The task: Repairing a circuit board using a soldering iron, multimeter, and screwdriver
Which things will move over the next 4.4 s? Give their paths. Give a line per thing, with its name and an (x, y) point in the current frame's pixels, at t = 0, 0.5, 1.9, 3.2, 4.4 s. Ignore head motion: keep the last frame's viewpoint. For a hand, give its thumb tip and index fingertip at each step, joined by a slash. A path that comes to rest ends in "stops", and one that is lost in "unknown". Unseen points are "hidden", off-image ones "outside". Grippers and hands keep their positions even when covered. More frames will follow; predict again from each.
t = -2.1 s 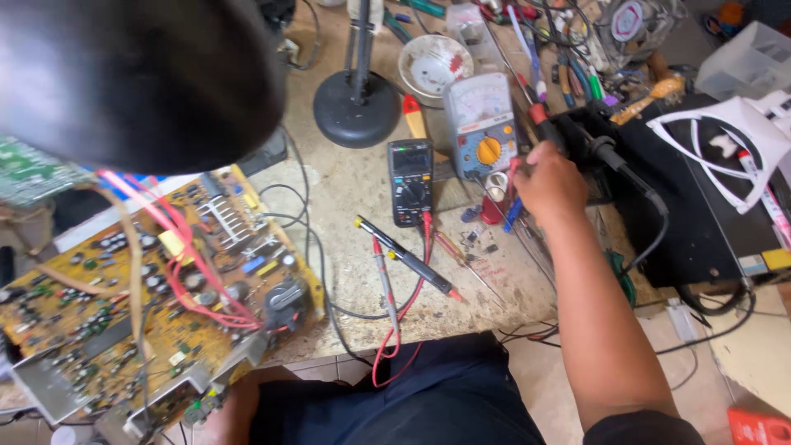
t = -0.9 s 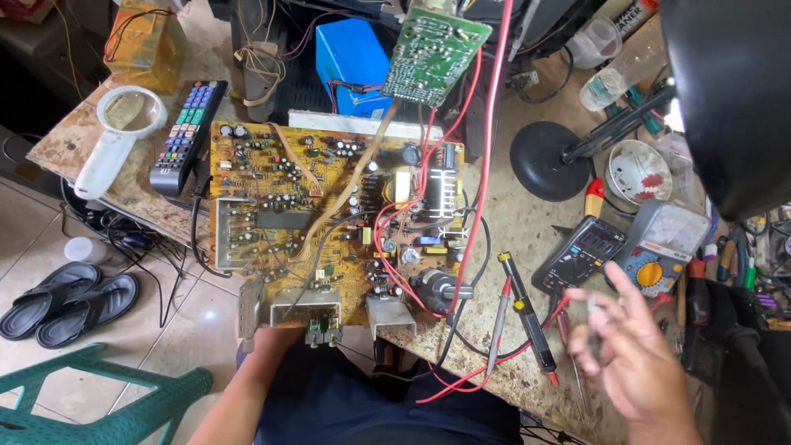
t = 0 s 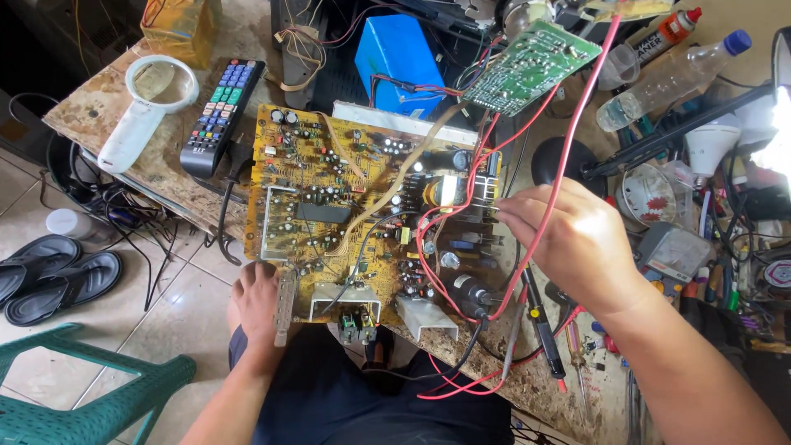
metal tweezers: (492, 205) (486, 194) (476, 193) stops
right hand: (499, 214)/(502, 210) (496, 205)/(489, 192) stops

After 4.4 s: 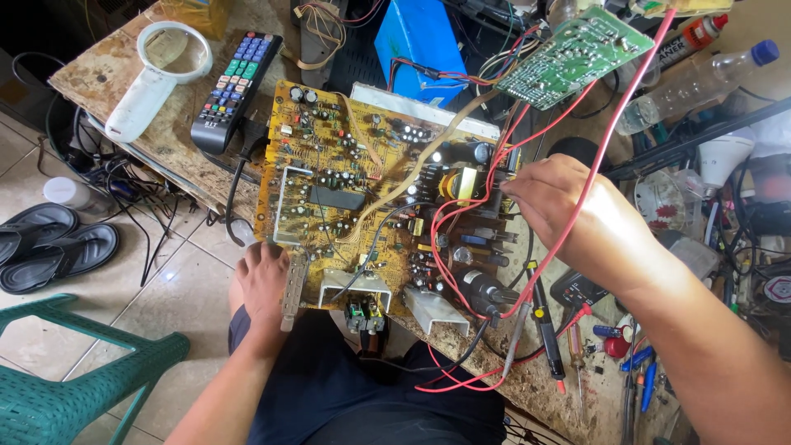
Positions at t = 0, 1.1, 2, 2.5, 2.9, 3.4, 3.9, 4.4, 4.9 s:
metal tweezers: (498, 185) (515, 194) (620, 244) hidden hidden hidden hidden hidden hidden
left hand: (293, 270)/(285, 260) (284, 270)/(281, 264) (276, 257)/(276, 254) (269, 298)/(277, 286) (271, 309)/(274, 292) (274, 308)/(277, 291) stops
right hand: (513, 199)/(504, 186) (532, 210)/(524, 195) (652, 270)/(654, 245) (542, 210)/(536, 224) (541, 208)/(525, 186) (538, 205)/(527, 196) (546, 205)/(528, 197) (550, 208)/(531, 197) (557, 212)/(533, 200)

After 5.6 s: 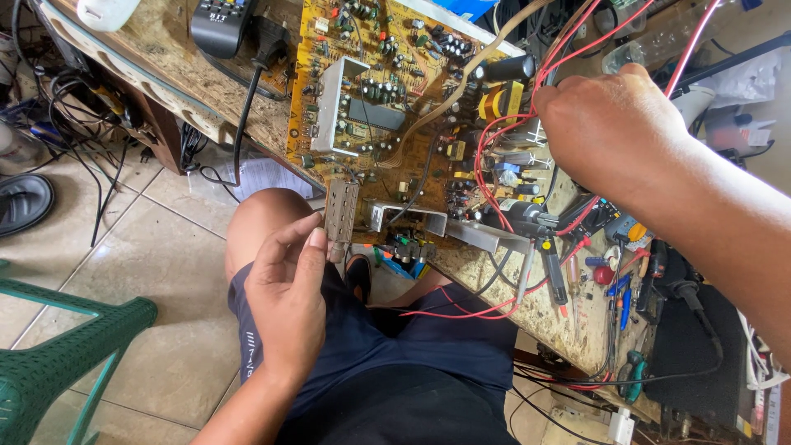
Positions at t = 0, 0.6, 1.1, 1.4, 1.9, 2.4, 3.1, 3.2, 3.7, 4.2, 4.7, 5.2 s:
yellow circuit board: (414, 117) (418, 119) (416, 116) (417, 118) (422, 128) (428, 146) (422, 140) (423, 142) (423, 141) (429, 143) (425, 142) (432, 142)
metal tweezers: hidden hidden (576, 132) (575, 124) (600, 145) (691, 170) hidden hidden hidden hidden hidden (578, 141)
left hand: (318, 238)/(315, 221) (319, 237)/(317, 221) (310, 232)/(316, 218) (311, 233)/(312, 220) (330, 251)/(328, 236) (345, 271)/(343, 260) (346, 266)/(344, 256) (346, 266)/(345, 256) (345, 264)/(343, 250) (348, 266)/(348, 250) (346, 265)/(345, 251) (338, 262)/(334, 249)
right hand: (584, 131)/(566, 126) (593, 135)/(574, 129) (606, 146)/(612, 161) (601, 118)/(598, 148) (608, 168)/(608, 156) (707, 192)/(698, 187) (627, 174)/(615, 181) (602, 156)/(591, 178) (578, 142)/(563, 150) (564, 144)/(556, 143) (577, 140)/(558, 141) (596, 150)/(600, 194)

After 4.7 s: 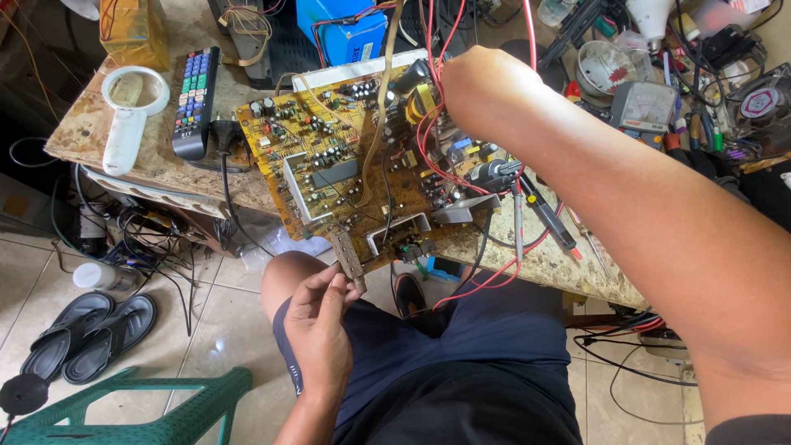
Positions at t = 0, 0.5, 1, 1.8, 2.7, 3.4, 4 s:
yellow circuit board: (361, 161) (362, 159) (391, 156) stops
metal tweezers: hidden (465, 109) (549, 236) (593, 237) (601, 228) (578, 217) (560, 208)
tiny electronic component: hidden hidden (506, 228) (553, 239) (565, 236) (561, 227) (534, 230)
left hand: (339, 280)/(336, 270) (329, 280)/(325, 271) (487, 273)/(481, 250) (546, 242)/(542, 244) (560, 236)/(555, 245) (551, 231)/(551, 238) (529, 231)/(532, 236)
right hand: (487, 105)/(478, 111) (482, 109)/(508, 142) (574, 250)/(554, 234) (575, 252)/(565, 235) (574, 237)/(573, 244) (575, 230)/(570, 225) (537, 218)/(530, 225)

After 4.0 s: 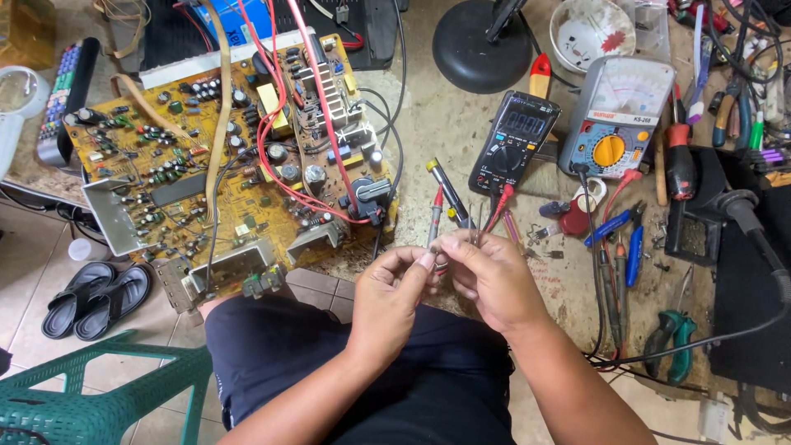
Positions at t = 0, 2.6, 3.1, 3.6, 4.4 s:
white magnifying glass: (12, 109) outside (290, 218) (581, 219) (473, 274)
metal tweezers: (477, 230) hidden hidden hidden (572, 287)
right hand: (446, 241)/(438, 248) outside unknown

